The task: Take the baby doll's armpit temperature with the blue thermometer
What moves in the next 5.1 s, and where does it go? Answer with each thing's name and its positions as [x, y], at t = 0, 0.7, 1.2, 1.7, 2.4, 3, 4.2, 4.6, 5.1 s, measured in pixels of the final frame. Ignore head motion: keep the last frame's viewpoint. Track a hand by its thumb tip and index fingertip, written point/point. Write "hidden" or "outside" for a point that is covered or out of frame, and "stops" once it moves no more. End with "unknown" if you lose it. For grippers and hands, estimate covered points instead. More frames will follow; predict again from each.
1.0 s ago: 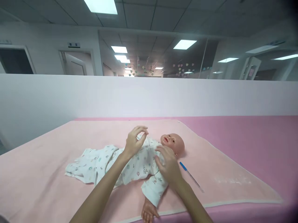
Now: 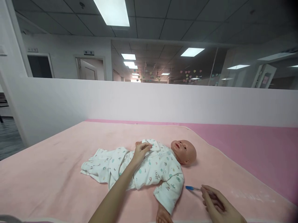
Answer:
blue-capped glass thermometer: [201, 190] [233, 141] [171, 162] [190, 168] [162, 146] [162, 148] [158, 145] stops
right hand: [201, 188]/[201, 188] [209, 125]/[196, 135] [170, 152]/[163, 164] [186, 165]/[179, 169] [159, 139]/[156, 144] [160, 141]/[156, 145] [165, 138]/[161, 142] [167, 139]/[164, 142] [165, 139]/[162, 143]

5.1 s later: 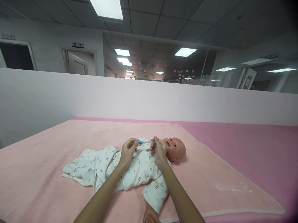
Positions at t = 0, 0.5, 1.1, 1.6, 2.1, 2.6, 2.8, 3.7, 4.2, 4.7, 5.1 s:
left hand: [138, 142]/[139, 142] [137, 142]/[138, 143] [137, 142]/[136, 145] [137, 143]/[135, 144] [137, 143]/[136, 144] [138, 143]/[135, 145] [138, 143]/[134, 145] [135, 146]/[133, 148] [135, 146]/[133, 148] [135, 144]/[134, 145] [133, 143]/[131, 146]

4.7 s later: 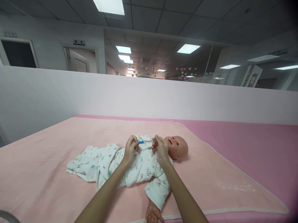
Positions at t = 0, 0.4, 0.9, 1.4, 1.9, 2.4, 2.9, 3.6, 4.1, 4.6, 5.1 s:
left hand: [138, 142]/[136, 143] [136, 141]/[134, 143] [136, 141]/[133, 145] [134, 138]/[133, 140] [133, 139]/[132, 140] [133, 138]/[132, 138] [131, 141]/[129, 144] [131, 143]/[129, 142] [131, 144]/[129, 143] [131, 143]/[130, 142] [130, 145]/[129, 143]

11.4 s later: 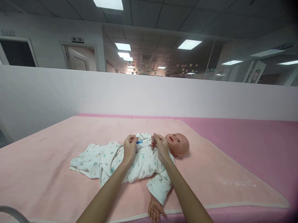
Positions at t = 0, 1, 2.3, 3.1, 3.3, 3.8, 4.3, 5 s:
blue-capped glass thermometer: [147, 141] [144, 142] [148, 142] [194, 175] [193, 172] [192, 172] [195, 173] [154, 136]
left hand: [137, 138]/[137, 140] [136, 137]/[135, 140] [148, 141]/[150, 146] [146, 144]/[148, 144] [145, 144]/[148, 145] [147, 146]/[149, 146] [147, 146]/[148, 146] [146, 143]/[147, 145]
right hand: [155, 134]/[152, 138] [151, 135]/[149, 139] [155, 133]/[152, 138] [200, 179]/[197, 179] [194, 171]/[192, 174] [189, 170]/[188, 167] [198, 176]/[194, 171] [158, 123]/[153, 127]

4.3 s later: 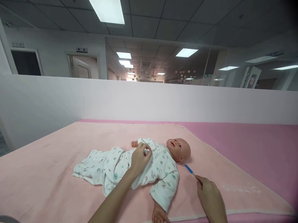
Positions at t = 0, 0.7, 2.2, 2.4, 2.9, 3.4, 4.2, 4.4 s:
blue-capped glass thermometer: [198, 180] [157, 141] [193, 175] [193, 176] stops
left hand: [150, 151]/[150, 152] [149, 149]/[150, 151] [146, 146]/[143, 146] [144, 146]/[143, 146] [143, 145]/[143, 144] [147, 144]/[148, 146] [152, 148]/[149, 147] [152, 148]/[149, 148]
right hand: [201, 182]/[197, 178] [160, 129]/[156, 133] [187, 161]/[187, 161] [174, 149]/[174, 147] [163, 147]/[162, 149] [164, 148]/[162, 152] [157, 154]/[152, 148] [156, 154]/[151, 149]

